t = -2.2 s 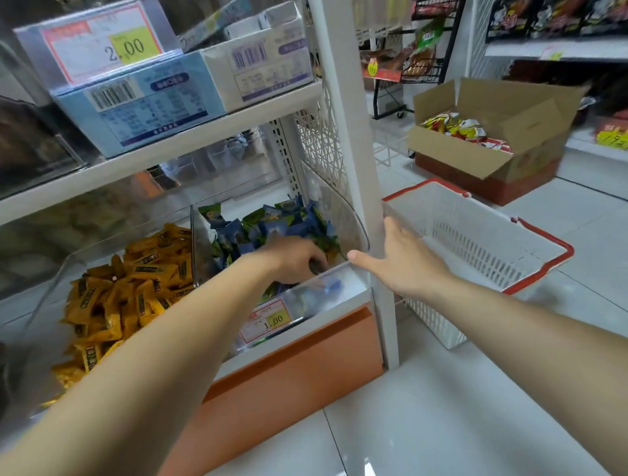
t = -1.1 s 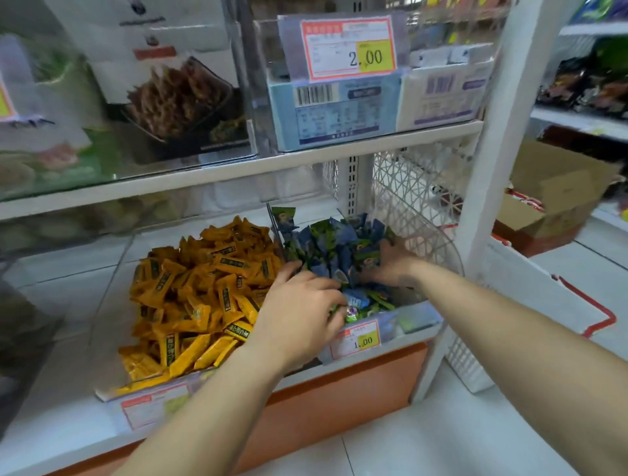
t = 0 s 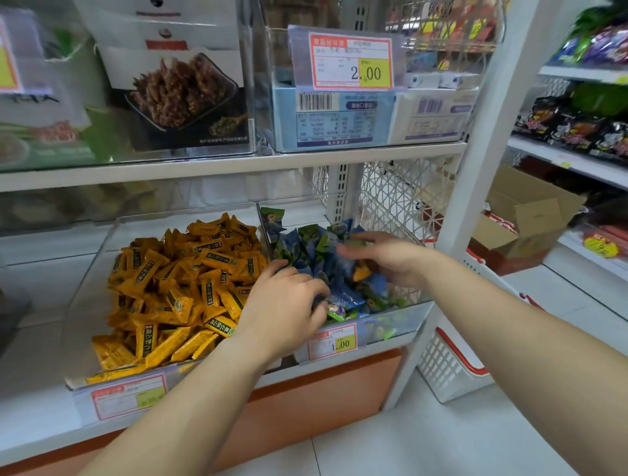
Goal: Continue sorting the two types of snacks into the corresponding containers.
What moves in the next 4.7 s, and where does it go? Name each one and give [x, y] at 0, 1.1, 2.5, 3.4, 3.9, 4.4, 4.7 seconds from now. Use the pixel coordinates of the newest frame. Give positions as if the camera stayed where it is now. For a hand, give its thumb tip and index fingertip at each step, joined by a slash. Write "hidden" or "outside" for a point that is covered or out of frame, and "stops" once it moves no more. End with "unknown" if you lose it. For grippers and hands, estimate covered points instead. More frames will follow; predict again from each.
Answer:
yellow snack packet: hidden hidden hidden hidden hidden [340, 282] [332, 270]
left hand: [327, 297]/[326, 294] [325, 299]/[331, 290] [237, 254]/[210, 220] [297, 303]/[274, 260] [296, 302]/[272, 259] [301, 296]/[273, 259] [299, 287]/[271, 241]
right hand: [334, 252]/[338, 252] [364, 286]/[370, 269] [301, 281]/[293, 277] [308, 296]/[305, 293] [310, 311]/[302, 285] [312, 284]/[313, 260] [334, 279]/[325, 250]

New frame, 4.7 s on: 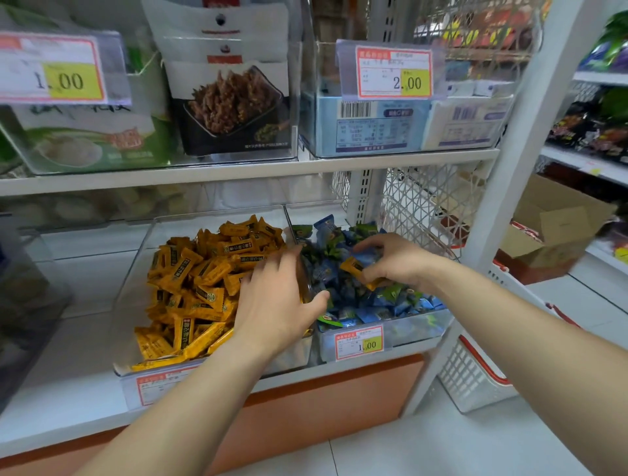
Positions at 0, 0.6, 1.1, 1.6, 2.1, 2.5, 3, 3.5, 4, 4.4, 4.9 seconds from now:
left hand: [328, 287]/[301, 242] [275, 255]/[254, 239] [324, 297]/[299, 268] [325, 295]/[302, 260] [324, 294]/[304, 260] [323, 293]/[302, 257] [323, 294]/[302, 258] [326, 272]/[310, 227] [315, 267]/[292, 241] [325, 292]/[303, 248] [324, 292]/[302, 250]
right hand: [359, 281]/[350, 252] [356, 251]/[365, 219] [319, 327]/[302, 279] [333, 304]/[319, 275] [331, 276]/[325, 268] [325, 307]/[323, 282] [327, 301]/[330, 289] [332, 242]/[325, 237] [316, 304]/[302, 272] [316, 323]/[296, 266] [346, 250]/[343, 242]

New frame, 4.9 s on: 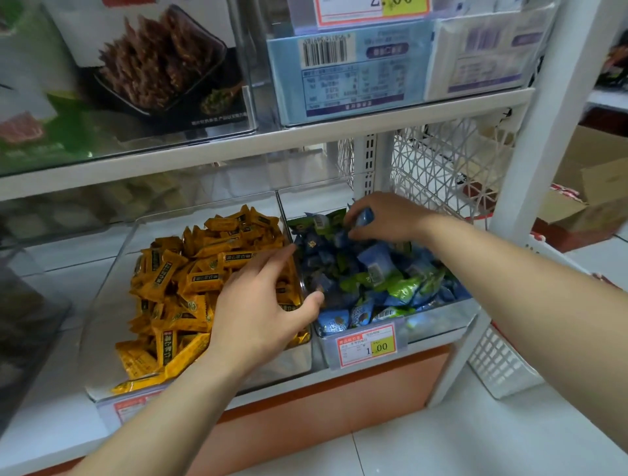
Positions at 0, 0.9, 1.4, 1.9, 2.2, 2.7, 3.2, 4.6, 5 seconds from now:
yellow snack packet: hidden hidden hidden hidden hidden hidden hidden [359, 217] [297, 219]
left hand: [320, 290]/[293, 242] [322, 291]/[293, 239] [248, 256]/[236, 228] [322, 308]/[292, 251] [320, 306]/[293, 252] [321, 307]/[295, 253] [319, 307]/[294, 254] [321, 303]/[295, 249] [312, 244]/[293, 210]
right hand: [348, 235]/[345, 227] [308, 267]/[318, 264] [319, 255]/[314, 257] [328, 344]/[323, 325] [326, 295]/[324, 285] [330, 259]/[333, 228] [338, 221]/[343, 227] [347, 230]/[352, 229] [308, 195]/[306, 201]

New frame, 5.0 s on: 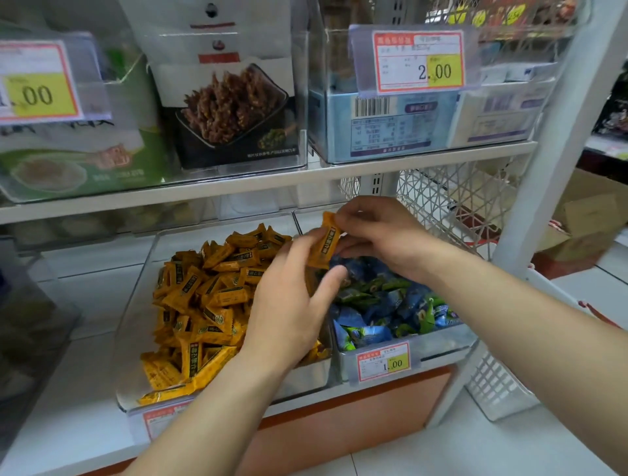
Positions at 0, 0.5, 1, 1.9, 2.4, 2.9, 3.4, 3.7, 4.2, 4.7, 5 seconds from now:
yellow snack packet: hidden hidden hidden hidden hidden [382, 255] [358, 250] hidden hidden hidden hidden
handful of blue-green snack packets: hidden hidden hidden hidden hidden [387, 240] [373, 242] [393, 232] hidden hidden hidden
handful of blue-green snack packets: hidden hidden hidden hidden hidden hidden hidden hidden hidden [334, 263] [341, 252]
left hand: [340, 266]/[322, 234] [340, 293]/[312, 263] [338, 300]/[318, 273] [338, 299]/[318, 274] [340, 299]/[318, 268] [341, 285]/[312, 251] [362, 255]/[354, 247] [278, 249]/[271, 246] [332, 279]/[315, 257] stops
right hand: [334, 220]/[334, 226] [361, 275]/[371, 227] [344, 276]/[339, 259] [376, 241]/[382, 234] [356, 268]/[389, 244] [358, 230]/[364, 219] [346, 213]/[349, 225] [371, 238]/[388, 221] [345, 273]/[345, 247] [343, 278]/[346, 275] [347, 271]/[345, 263]

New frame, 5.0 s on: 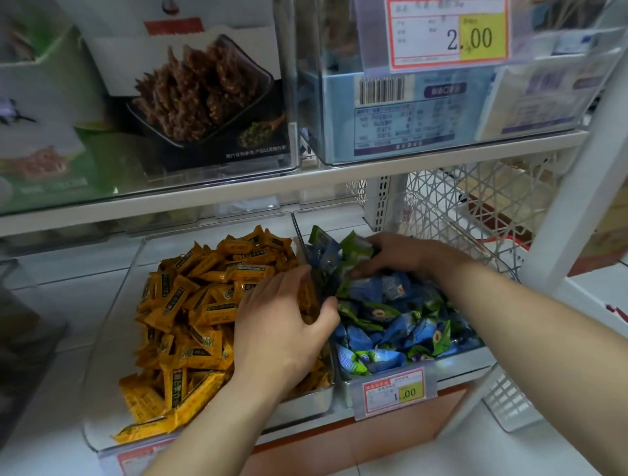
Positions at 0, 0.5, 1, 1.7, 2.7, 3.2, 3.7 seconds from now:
handful of blue-green snack packets: [345, 257] [382, 241] [391, 243] hidden hidden hidden hidden
left hand: [334, 295]/[316, 266] [380, 281]/[354, 236] [367, 275]/[363, 256] [342, 311]/[313, 276] [271, 292]/[260, 266] [298, 344]/[253, 273] [272, 342]/[245, 291]
right hand: [353, 278]/[350, 268] [368, 232]/[360, 240] [373, 232]/[376, 240] [330, 328]/[324, 291] [353, 288]/[344, 268] [364, 318]/[383, 274] [357, 321]/[359, 286]

